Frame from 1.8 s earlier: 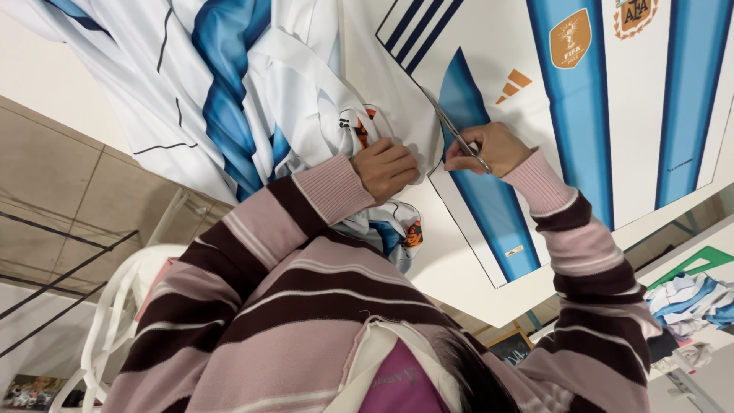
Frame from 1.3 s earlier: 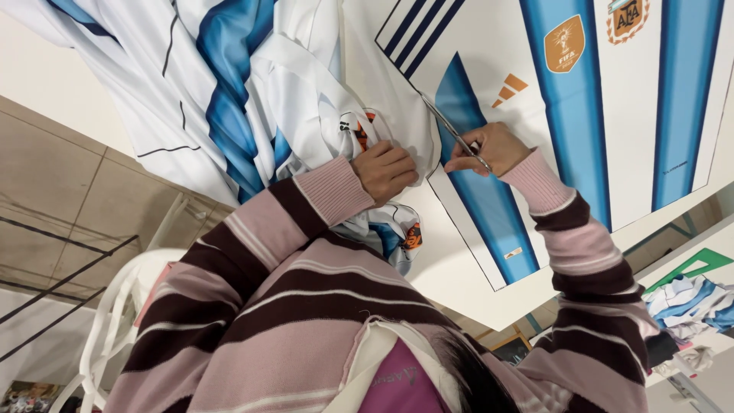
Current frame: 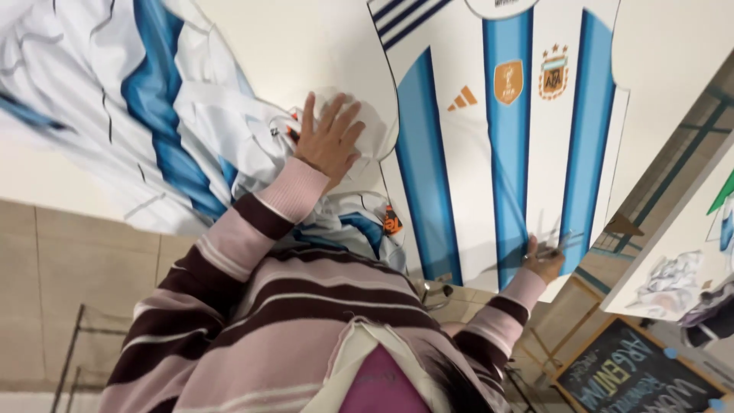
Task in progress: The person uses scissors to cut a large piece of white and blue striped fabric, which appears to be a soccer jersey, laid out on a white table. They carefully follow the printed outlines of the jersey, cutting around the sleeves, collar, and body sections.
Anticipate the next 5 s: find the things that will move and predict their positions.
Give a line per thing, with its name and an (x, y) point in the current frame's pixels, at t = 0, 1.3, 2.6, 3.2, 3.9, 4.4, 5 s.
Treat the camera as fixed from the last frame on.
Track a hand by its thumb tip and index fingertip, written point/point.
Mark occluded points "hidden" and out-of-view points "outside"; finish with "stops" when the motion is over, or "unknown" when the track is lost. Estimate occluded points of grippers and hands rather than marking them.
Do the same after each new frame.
metal scissors: (548, 249) (421, 151) (423, 133) (423, 125) (422, 118) (416, 97) (414, 105)
blue and white striped jersey panel: (510, 138) (490, 176) stops
white fabric offcut strip: (356, 115) (376, 133) (382, 126) (386, 122) (385, 120) (385, 113) (367, 101)
left hand: (357, 156)/(359, 125) (366, 169)/(367, 166) (371, 176)/(372, 166) (372, 179)/(374, 168) (373, 178)/(374, 169) (372, 182)/(375, 169) (348, 155)/(356, 123)
right hand: (530, 237)/(553, 246) (409, 174)/(412, 177) (407, 158)/(418, 163) (409, 146)/(415, 154) (406, 143)/(417, 149) (402, 119)/(406, 131) (400, 129)/(403, 130)

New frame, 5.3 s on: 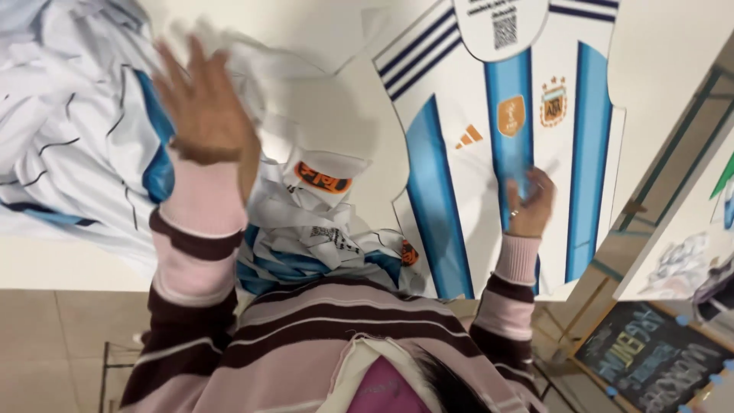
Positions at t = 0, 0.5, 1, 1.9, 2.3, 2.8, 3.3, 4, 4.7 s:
metal scissors: (516, 201) (545, 238) (538, 77) (489, 182) (401, 223) (373, 222) (365, 209) (364, 208) (365, 202)
blue and white striped jersey panel: (516, 163) (521, 166) (464, 52) (461, 112) stops
white fabric offcut strip: (287, 55) (278, 64) (278, 64) (244, 127) (273, 137) (291, 161) (296, 159) stops
left hand: (236, 103)/(213, 58) (430, 93)/(454, 55) (327, 106)/(304, 58) (317, 183)/(320, 155) (319, 189)/(317, 172) (337, 198)/(321, 190) (336, 191)/(324, 197) stops
right hand: (507, 182)/(532, 171) (535, 227)/(567, 234) (521, 63)/(573, 41) (499, 174)/(482, 171) (389, 237)/(390, 229) (368, 239)/(367, 237) (353, 227)/(361, 230) (353, 226)/(360, 232) (352, 220)/(363, 227)

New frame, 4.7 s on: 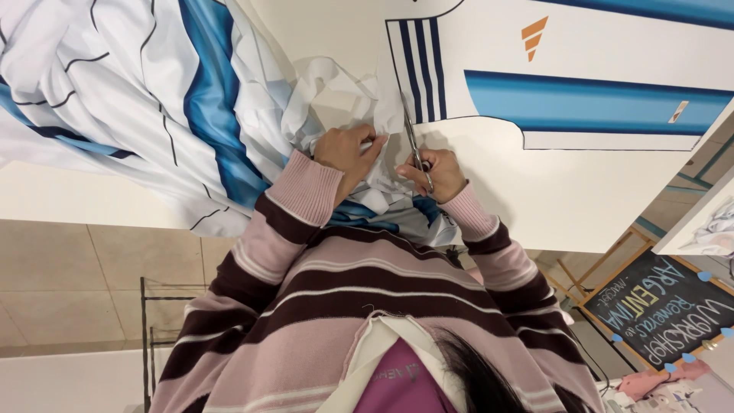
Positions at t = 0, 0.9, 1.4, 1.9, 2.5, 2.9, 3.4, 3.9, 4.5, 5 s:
metal scissors: (414, 147) (417, 135) (417, 125) (419, 124) (420, 108) (422, 104) (421, 90) (420, 89) (416, 75) (592, 106)
white fabric offcut strip: (342, 92) (345, 92) (347, 92) (345, 91) (351, 93) (354, 92) (356, 92) (353, 92) (349, 91) (294, 88)
left hand: (383, 138)/(369, 143) (384, 141)/(371, 147) (385, 142)/(372, 148) (385, 141)/(373, 147) (387, 146)/(373, 149) (388, 146)/(375, 151) (389, 150)/(376, 154) (389, 150)/(377, 153) (385, 145)/(375, 148) (293, 42)/outside
right hand: (397, 168)/(408, 176) (399, 155)/(411, 164) (401, 143)/(407, 152) (399, 144)/(413, 153) (400, 128)/(409, 137) (405, 129)/(417, 138) (401, 109)/(412, 120) (399, 111)/(418, 122) (394, 95)/(414, 108) (570, 96)/(595, 92)

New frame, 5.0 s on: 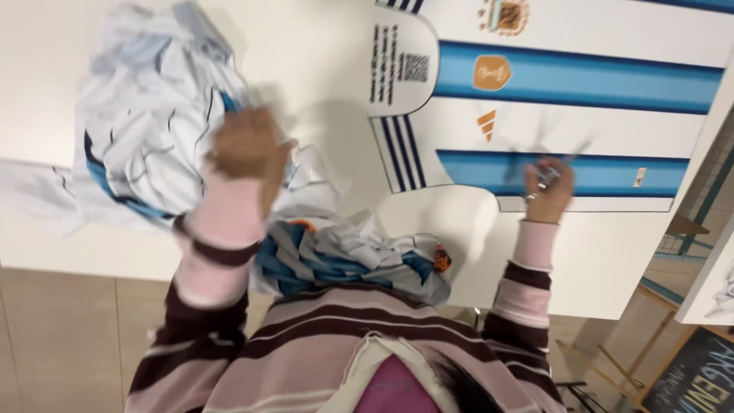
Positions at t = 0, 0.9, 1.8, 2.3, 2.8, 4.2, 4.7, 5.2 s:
metal scissors: (545, 174) (538, 63) (458, 266) (423, 252) (416, 249) (422, 241) (424, 240) (431, 232)
blue and white striped jersey panel: (556, 80) outside (468, 128) (432, 151) stops
left hand: (300, 142)/(283, 115) (382, 34)/outside (395, 240)/(402, 205) (396, 232)/(399, 219) (420, 220)/(418, 227) (418, 222)/(419, 230) stops
right hand: (525, 168)/(544, 164) (514, 69)/(554, 47) (443, 268)/(452, 259) (414, 260)/(410, 264) (403, 255)/(399, 260) (408, 246)/(404, 257) (411, 248)/(407, 260) (418, 238)/(412, 249)

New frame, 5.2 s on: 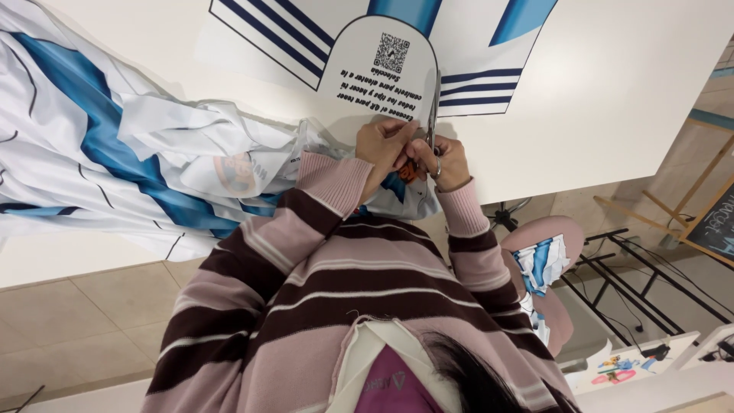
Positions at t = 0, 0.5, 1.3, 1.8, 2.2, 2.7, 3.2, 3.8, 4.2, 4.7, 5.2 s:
metal scissors: (434, 128) (436, 129) (447, 114) (457, 116) (548, 48) outside (467, 133) (362, 133) (374, 113) (378, 113) (380, 115)
blue and white striped jersey panel: (405, 9) (405, 9) (405, 9) (405, 9) outside outside (509, 30) stops
left hand: (414, 123)/(417, 135) (414, 124)/(418, 134) (412, 130)/(416, 137) (408, 128)/(411, 138) (368, 109)/(361, 62) (376, 47)/outside (332, 66)/(283, 21) (334, 93)/(324, 78) (338, 105)/(336, 98) (344, 102)/(341, 94) (342, 101)/(338, 94)
right hand: (417, 141)/(413, 156) (419, 145)/(420, 159) (434, 137)/(440, 150) (448, 143)/(450, 143) unknown

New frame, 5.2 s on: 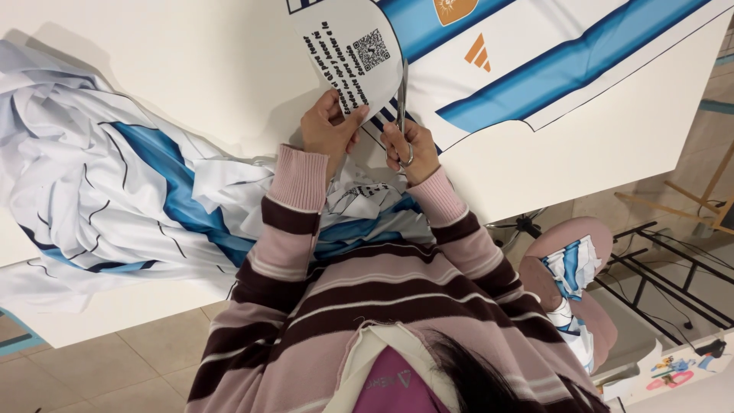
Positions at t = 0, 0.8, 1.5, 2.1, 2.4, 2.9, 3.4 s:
metal scissors: (401, 117) (412, 104) (422, 109) (424, 96) (423, 91) (428, 92) (422, 69)
left hand: (366, 107)/(361, 102) (368, 113)/(364, 104) (367, 115)/(361, 106) (366, 118)/(361, 108) (364, 117)/(360, 107) stops
right hand: (388, 124)/(388, 139) (403, 112)/(401, 138) (406, 125)/(422, 141) (412, 106)/(422, 129) (414, 107)/(418, 119) (415, 111)/(427, 122) (409, 91)/(428, 110)

